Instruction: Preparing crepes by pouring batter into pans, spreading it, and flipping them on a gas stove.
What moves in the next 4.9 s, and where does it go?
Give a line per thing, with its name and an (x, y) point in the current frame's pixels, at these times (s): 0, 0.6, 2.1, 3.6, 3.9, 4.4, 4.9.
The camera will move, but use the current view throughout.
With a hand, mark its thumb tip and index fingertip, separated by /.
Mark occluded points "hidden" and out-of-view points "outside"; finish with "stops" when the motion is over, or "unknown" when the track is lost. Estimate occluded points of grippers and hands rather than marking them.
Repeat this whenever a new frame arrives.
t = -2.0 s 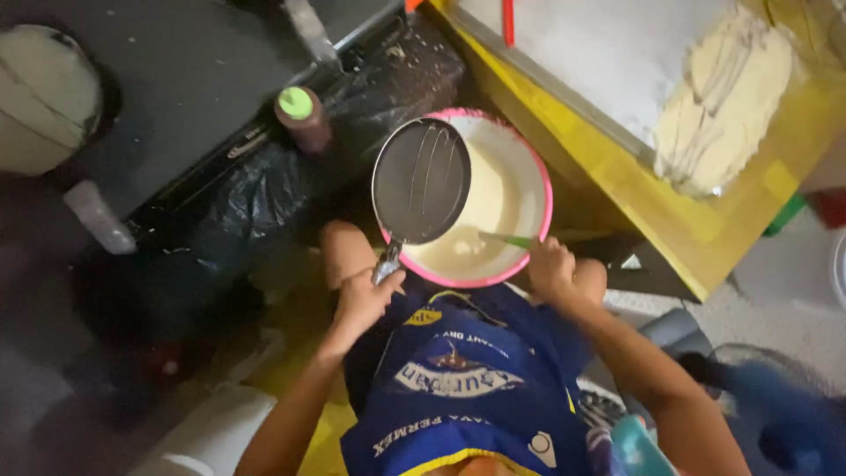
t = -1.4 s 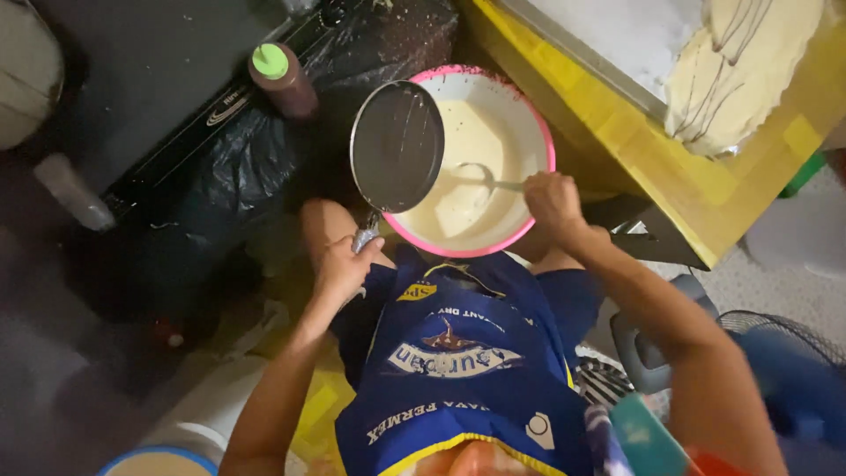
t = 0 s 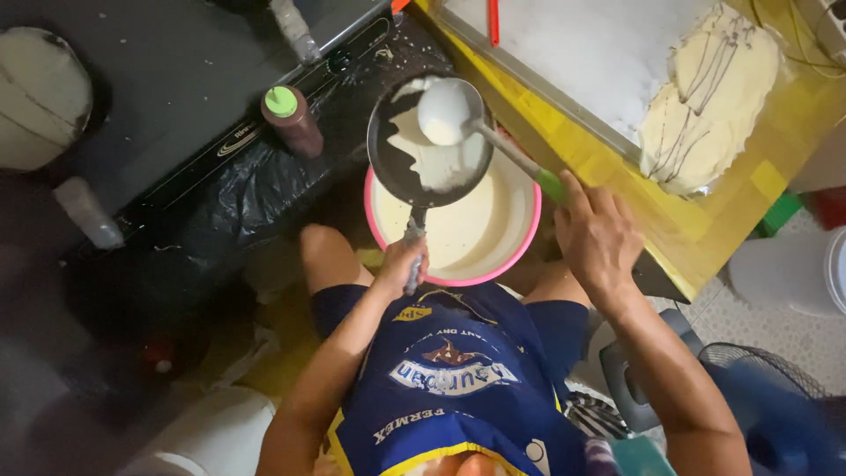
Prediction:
small black frying pan with wrapped handle: (428, 141) (481, 179) (458, 187) outside outside (331, 43) (331, 43)
small black frying pan with wrapped handle: (293, 29) (293, 29) (293, 29) (529, 2) (673, 72) (734, 76) outside
ladle with green handle: (502, 145) (527, 169) (500, 250) (528, 253) stops
thin crepe with chocolate lines: hidden hidden outside (527, 8) (666, 77) (694, 82) (715, 86)
left hand: (428, 239)/(423, 256) (455, 228)/(440, 253) (391, 243)/(380, 248) (302, 8)/(321, 37) (292, 11)/(311, 38) (359, 106)/(387, 143) (535, 177)/(506, 127)
right hand: (563, 210)/(566, 173) (571, 225)/(581, 198) (530, 269)/(529, 267) (577, 122)/(572, 133) (657, 186)/(639, 166) (703, 152)/(737, 148) (568, 146)/(590, 127)

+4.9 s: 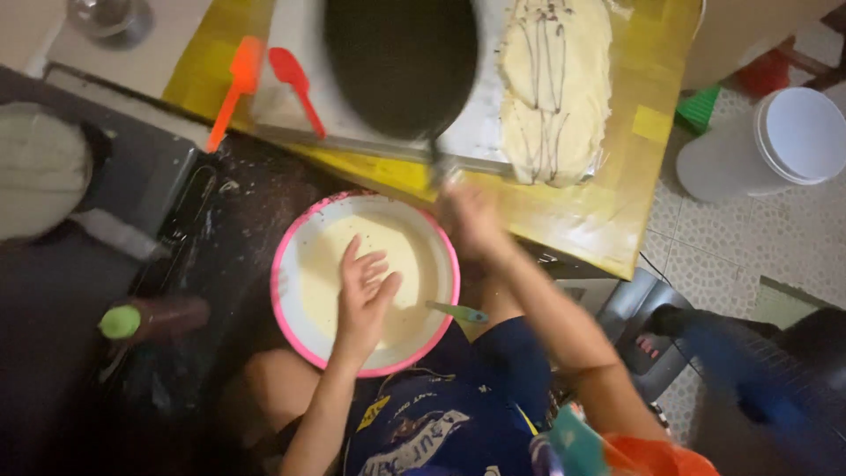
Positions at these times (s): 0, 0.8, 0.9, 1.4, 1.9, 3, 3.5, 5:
small black frying pan with wrapped handle: (399, 56) (64, 434) (119, 392) (386, 295) (338, 292) (311, 315) (322, 294) (366, 286)
ladle with green handle: (449, 309) (449, 309) (449, 309) (449, 309) (449, 309) (439, 299) (431, 294) (405, 261)
chocolate squeeze bottle with green cap: (156, 319) (190, 299) (242, 302) (426, 311) (419, 284) (160, 312) stops
left hand: (400, 279)/(353, 239) outside (232, 463)/outside (395, 386)/(389, 396) (351, 390)/(353, 406) (323, 405)/(317, 420) (318, 371)/(311, 382) (367, 362)/(360, 379)
right hand: (431, 213)/(441, 187) (171, 334)/(188, 280) (212, 334)/(241, 257) (428, 336)/(427, 299) (384, 305)/(404, 244) (474, 292)/(476, 292) (503, 297)/(489, 278) (470, 298)/(462, 269)

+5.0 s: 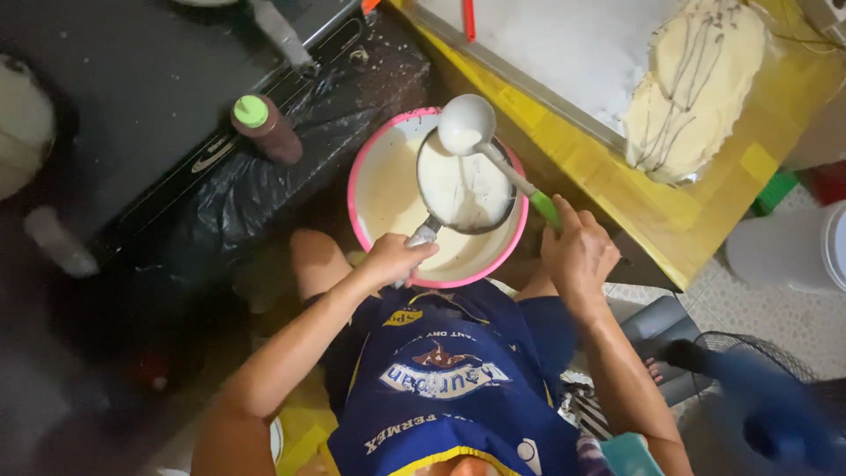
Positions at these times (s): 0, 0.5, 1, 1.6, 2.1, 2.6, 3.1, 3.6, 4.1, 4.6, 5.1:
small black frying pan with wrapped handle: (465, 180) (479, 172) (451, 181) (419, 172) (433, 173) (50, 121) (2, 126) hidden hidden hidden hidden
small black frying pan with wrapped handle: (23, 128) (23, 128) (23, 128) (23, 128) (23, 128) (51, 4) (504, 104) (710, 72) (703, 68) (719, 60) outside
ladle with green handle: (509, 172) (528, 162) (494, 245) (492, 243) (512, 249) stops
thin crepe with chocolate lines: (23, 128) (23, 128) (23, 128) (23, 128) (23, 128) (37, 9) (498, 103) hidden hidden hidden (693, 73)
left hand: (437, 248)/(420, 263) (437, 248)/(427, 267) (378, 243)/(360, 243) (378, 246)/(363, 252) (406, 284)/(405, 294) (135, 207)/(157, 223) (34, 223)/(72, 206) unknown
right hand: (552, 229)/(559, 199) (569, 223)/(580, 196) (528, 264)/(529, 270) (510, 255)/(516, 252) (70, 215)/(91, 233) (106, 120)/(88, 130) (565, 233)/(536, 206) (696, 178)/(729, 146) (702, 173)/(736, 128) (711, 170)/(750, 122) (501, 144)/(492, 156)

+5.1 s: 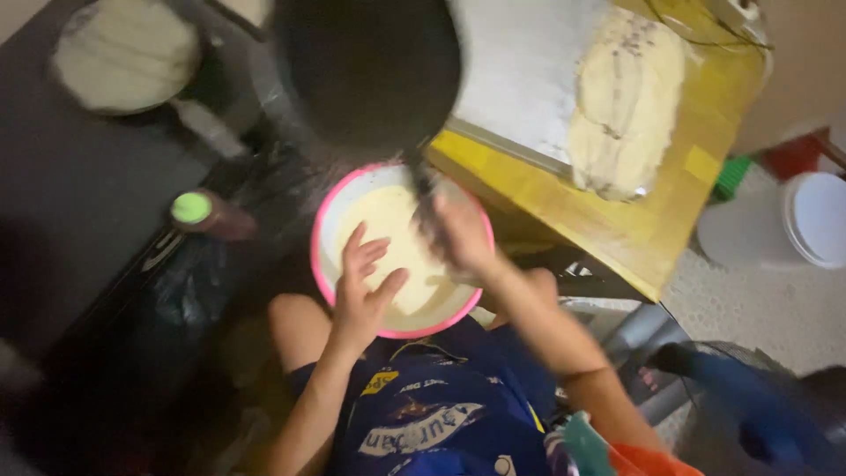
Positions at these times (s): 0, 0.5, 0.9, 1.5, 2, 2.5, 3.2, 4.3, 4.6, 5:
small black frying pan with wrapped handle: (368, 63) (4, 343) (226, 275) (415, 268) (246, 244) (97, 331) (355, 256) (344, 241) (365, 216) (409, 265)
ladle with green handle: (478, 285) (478, 285) (478, 285) (478, 285) (478, 285) (478, 285) (474, 257) (414, 239) (424, 267) (453, 243)
chocolate squeeze bottle with green cap: (214, 216) (212, 223) (358, 228) (472, 280) (373, 216) (209, 225) (203, 232) stops
left hand: (401, 275)/(357, 231) (199, 412)/(191, 429) (288, 366)/(286, 392) (412, 344)/(403, 356) (304, 354)/(304, 366) (247, 422)/(242, 412) (339, 333)/(322, 345) (345, 311)/(356, 334) (386, 304)/(390, 320) (399, 318)/(389, 339)
right hand: (440, 199)/(436, 208) (202, 269)/(224, 197) (339, 241)/(349, 202) (472, 303)/(489, 269) (358, 236)/(382, 195) (248, 262)/(245, 208) (521, 269)/(519, 270) (491, 266)/(478, 241) (508, 300)/(492, 276) (509, 285)/(511, 256)

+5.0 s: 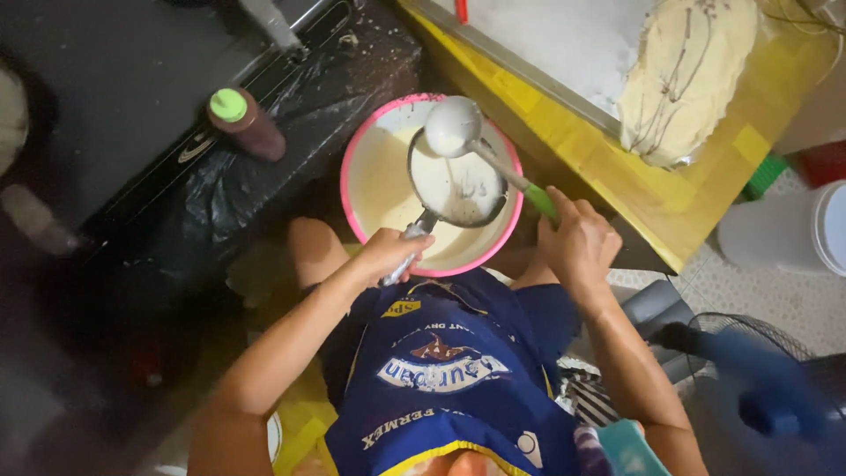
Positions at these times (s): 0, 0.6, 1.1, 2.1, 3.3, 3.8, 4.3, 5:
small black frying pan with wrapped handle: (268, 20) (268, 20) (268, 20) outside (720, 50) (704, 48) (751, 7) (114, 87)
small black frying pan with wrapped handle: (456, 177) (473, 165) (433, 171) (383, 129) outside stops
ladle with green handle: (500, 164) (528, 140) (493, 231) hidden (507, 237) stops
thin crepe with chocolate lines: hidden hidden hidden outside hidden hidden (682, 48) (682, 48)
left hand: (432, 236)/(418, 258) (431, 246)/(423, 265) (365, 241)/(353, 247) (389, 211)/(384, 234) (380, 148)/(423, 177) (448, 201)/(465, 223) (489, 310)/(470, 275) (341, 225)/(320, 206)
right hand: (545, 219)/(552, 190) (565, 206)/(578, 179) (531, 250)/(532, 253) outside/(244, 17) (694, 163)/(732, 128) (697, 156)/(727, 113) (699, 102)/(730, 75) (329, 202)/(305, 217)

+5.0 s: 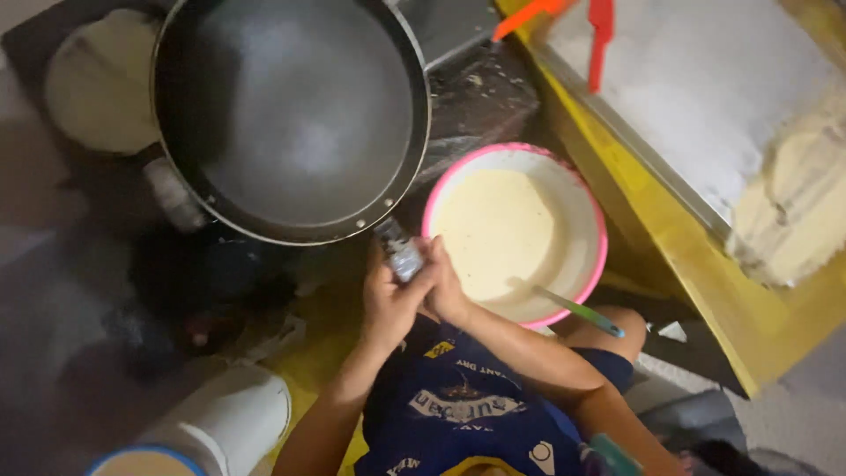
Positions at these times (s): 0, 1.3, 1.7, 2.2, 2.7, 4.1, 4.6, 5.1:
small black frying pan with wrapped handle: (291, 108) (530, 230) (379, 162) (285, 194) (483, 221) (510, 184) (556, 232) (574, 233)
ladle with green handle: (571, 307) (571, 307) (571, 307) (566, 297) (561, 287) (594, 245) (611, 248) (634, 248)
chocolate squeeze bottle with green cap: hidden (601, 257) (533, 174) (439, 162) (368, 152) stops
left hand: (445, 275)/(427, 250) (490, 318)/(478, 338) (400, 299)/(398, 308) (350, 334)/(349, 322) (440, 297)/(421, 308) (485, 280)/(481, 300) (514, 283)/(494, 305) (510, 305)/(495, 322)
right hand: (431, 244)/(401, 249) (577, 304)/(604, 262) (507, 191)/(537, 142) (399, 201)/(421, 161) (592, 306)/(591, 306) (641, 313)/(651, 280) (634, 307)/(648, 283) (654, 311)/(673, 287)

